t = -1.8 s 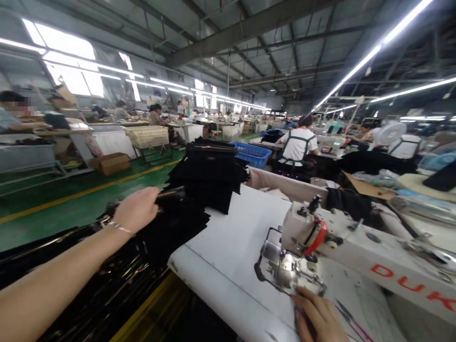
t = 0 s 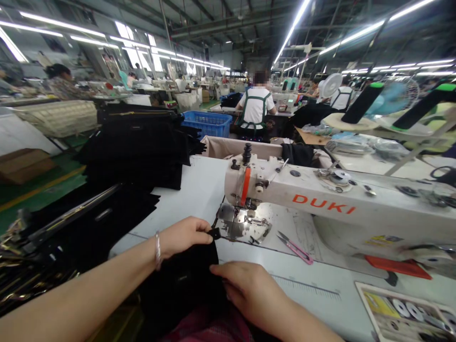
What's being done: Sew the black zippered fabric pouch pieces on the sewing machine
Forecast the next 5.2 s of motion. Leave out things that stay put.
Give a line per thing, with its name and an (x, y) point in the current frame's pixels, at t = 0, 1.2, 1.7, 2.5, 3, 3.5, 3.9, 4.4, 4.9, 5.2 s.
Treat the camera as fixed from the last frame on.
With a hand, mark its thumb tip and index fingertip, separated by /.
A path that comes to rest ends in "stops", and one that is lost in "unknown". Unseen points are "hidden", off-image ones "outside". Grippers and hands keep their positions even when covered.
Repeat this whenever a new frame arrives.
black zippered fabric pouch: (184, 278) (203, 217) (203, 216) (208, 216) (208, 216) (207, 217) (207, 214) (208, 211) (209, 207) (209, 207)
pink thread snips: (296, 248) (296, 248) (296, 248) (296, 248) (296, 248) (296, 248) (296, 248) (289, 238) hidden hidden
left hand: (214, 240)/(211, 243) (227, 223)/(239, 218) (228, 225)/(238, 220) (226, 244)/(237, 233) (226, 237)/(234, 232) (229, 241)/(237, 237) (226, 237)/(234, 237) (223, 234)/(235, 235) (228, 226)/(232, 226) (228, 225)/(233, 225)
right hand: (230, 280)/(209, 273) (238, 236)/(231, 232) (239, 238)/(230, 233) (259, 245)/(242, 238) (243, 242)/(246, 241) (237, 250)/(235, 253) (248, 245)/(244, 246) (288, 244)/(286, 243) (249, 234)/(239, 228) (248, 236)/(239, 230)

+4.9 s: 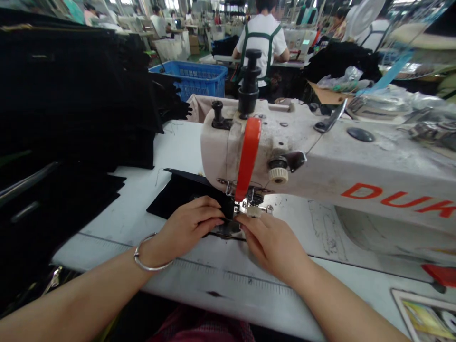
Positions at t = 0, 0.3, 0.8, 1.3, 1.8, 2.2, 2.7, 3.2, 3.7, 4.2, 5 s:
black zippered fabric pouch: (191, 195) (191, 194) (190, 194) (189, 196) (192, 200) (191, 200) (192, 196) (191, 176) (191, 174) (188, 256) (197, 256)
left hand: (219, 219)/(225, 217) (218, 218)/(226, 217) (219, 222)/(227, 221) (216, 223)/(226, 222) (220, 233)/(229, 229) (219, 241)/(231, 238) (218, 229)/(229, 229) (229, 204)/(231, 206) (229, 200)/(232, 199) (225, 220)/(235, 214) (213, 220)/(229, 213)
right hand: (248, 230)/(235, 221) (247, 233)/(234, 224) (243, 234)/(231, 224) (258, 234)/(243, 227) (240, 253)/(234, 241) (239, 252)/(232, 245) (237, 252)/(228, 234) (238, 242)/(230, 223) (238, 240)/(230, 223) (239, 240)/(229, 224) (238, 244)/(227, 232)

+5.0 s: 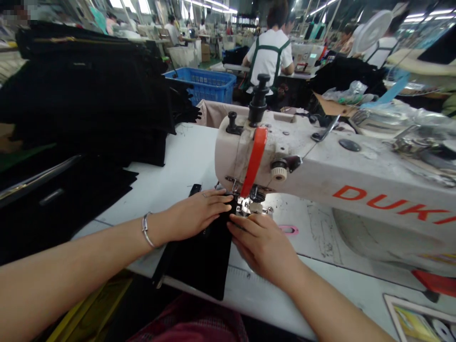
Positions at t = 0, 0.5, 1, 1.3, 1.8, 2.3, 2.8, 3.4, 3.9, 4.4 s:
black zippered fabric pouch: (199, 249) (204, 232) (204, 234) (204, 232) (209, 212) (210, 193) (211, 174) (210, 170) (188, 224) (195, 199)
left hand: (216, 217)/(231, 212) (207, 281)/(222, 275) (206, 295)/(218, 298) (205, 298)/(220, 296) (212, 261)/(224, 261) (221, 228)/(230, 229) (231, 203)/(234, 205) (231, 199)/(238, 200) (227, 260)/(235, 237) (225, 231)/(235, 218)
right hand: (239, 240)/(228, 229) (258, 290)/(248, 288) (226, 307)/(217, 306) (228, 306)/(221, 297) (229, 279)/(220, 268) (238, 242)/(229, 235) (241, 227)/(236, 212) (240, 227)/(235, 213) (251, 237)/(232, 227) (247, 230)/(234, 216)

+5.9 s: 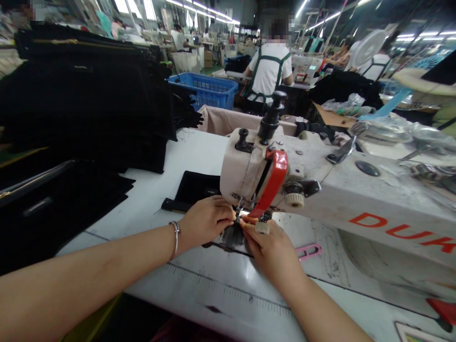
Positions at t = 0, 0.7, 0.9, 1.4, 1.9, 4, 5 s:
black zippered fabric pouch: (199, 192) (200, 189) (200, 190) (194, 192) (192, 193) (81, 76) (81, 76)
black zippered fabric pouch: (41, 211) (41, 211) (41, 211) hidden hidden outside outside
left hand: (234, 220)/(235, 222) (235, 216)/(235, 219) (235, 216)/(236, 219) (231, 214)/(234, 216) (229, 215)/(235, 217) outside (149, 337)/(160, 311)
right hand: (248, 232)/(238, 226) (248, 233)/(238, 224) (248, 233)/(239, 223) (247, 232)/(238, 228) (245, 234)/(238, 227) (222, 268)/(211, 259) (205, 341)/outside

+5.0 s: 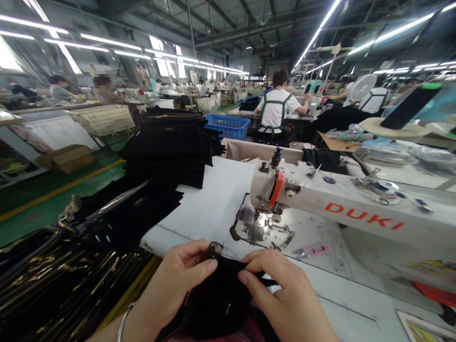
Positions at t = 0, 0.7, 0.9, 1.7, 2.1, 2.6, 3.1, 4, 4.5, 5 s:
black zippered fabric pouch: (224, 299) (226, 295) (224, 296) (204, 286) (209, 241) (220, 221) (223, 215) stops
left hand: (220, 264)/(221, 258) (221, 262)/(222, 260) (222, 257)/(219, 262) (234, 248)/(233, 255) (241, 219)/(239, 220) (252, 223)/(257, 219) (248, 230)/(258, 222) (248, 252)/(257, 228) (247, 228)/(255, 223) (247, 242)/(258, 239)
right hand: (248, 275)/(248, 282) (249, 270)/(250, 280) (247, 278)/(251, 286) (241, 284)/(229, 276) (239, 256)/(236, 256) (261, 243)/(253, 240) (258, 243)/(250, 241) (264, 247)/(253, 242) (268, 234)/(268, 231) (258, 256)/(253, 254)

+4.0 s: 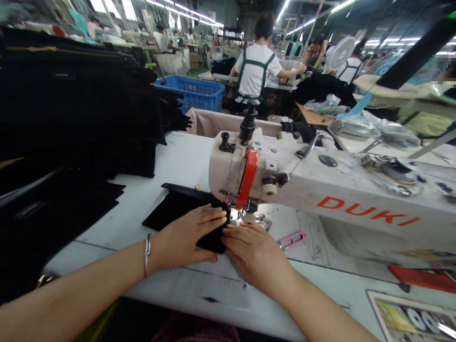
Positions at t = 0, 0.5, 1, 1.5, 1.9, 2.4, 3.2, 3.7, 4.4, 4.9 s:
black zippered fabric pouch: (184, 213) (186, 214) (187, 213) (191, 206) (192, 205) (192, 205) (191, 182) (191, 180) (181, 197) (180, 196)
left hand: (216, 255)/(228, 222) (213, 227)/(224, 218) (215, 242)/(230, 236) (217, 240)/(230, 239) stops
right hand: (235, 248)/(222, 244) (241, 228)/(241, 225) (228, 260)/(222, 258) (231, 253)/(225, 250) (233, 251)/(226, 249) (233, 253)/(225, 247) (234, 243)/(226, 226) stops

